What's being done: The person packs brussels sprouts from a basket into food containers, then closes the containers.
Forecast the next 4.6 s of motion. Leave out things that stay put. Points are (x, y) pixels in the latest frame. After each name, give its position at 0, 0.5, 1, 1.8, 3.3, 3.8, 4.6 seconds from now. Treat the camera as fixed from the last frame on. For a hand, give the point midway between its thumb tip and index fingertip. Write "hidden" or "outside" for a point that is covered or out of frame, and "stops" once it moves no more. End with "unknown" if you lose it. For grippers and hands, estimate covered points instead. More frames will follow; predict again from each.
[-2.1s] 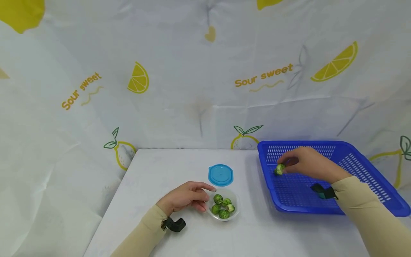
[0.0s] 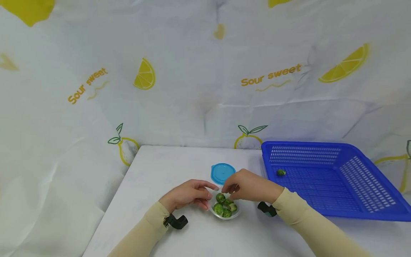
dark green brussels sprout: (281, 173) (281, 173) (281, 173) (281, 172) (271, 166) (239, 176) (226, 198)
right hand: (231, 197) (273, 174) (287, 168) (287, 174) (275, 169) (244, 178) (231, 198)

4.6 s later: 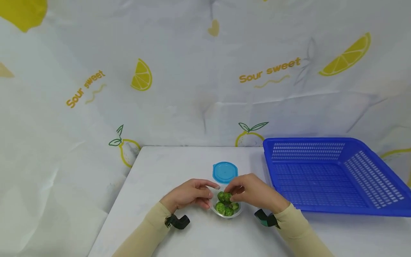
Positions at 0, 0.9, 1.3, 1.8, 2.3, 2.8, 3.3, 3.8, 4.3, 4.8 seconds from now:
blue plastic container lid: (225, 172) (225, 172) (225, 172) (225, 172) (225, 172) (226, 172) (223, 167) (224, 176) (224, 189) (223, 196)
left hand: (220, 192) (219, 192) (216, 189) (218, 189) (215, 175) (218, 172) (213, 167) (212, 173) (213, 180) (215, 189)
right hand: (232, 197) (232, 189) (237, 171) (245, 172) (244, 174) (244, 173) (242, 166) (244, 173) (243, 179) (242, 188)

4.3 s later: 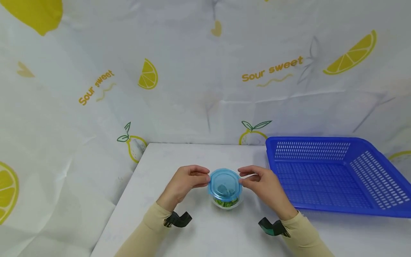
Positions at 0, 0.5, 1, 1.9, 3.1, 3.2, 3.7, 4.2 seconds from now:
clear plastic food container: (225, 196) (225, 196) (225, 196) (223, 186) stops
left hand: (214, 176) (216, 186) (216, 186) (216, 179) stops
right hand: (244, 177) (243, 185) (242, 184) (241, 177) stops

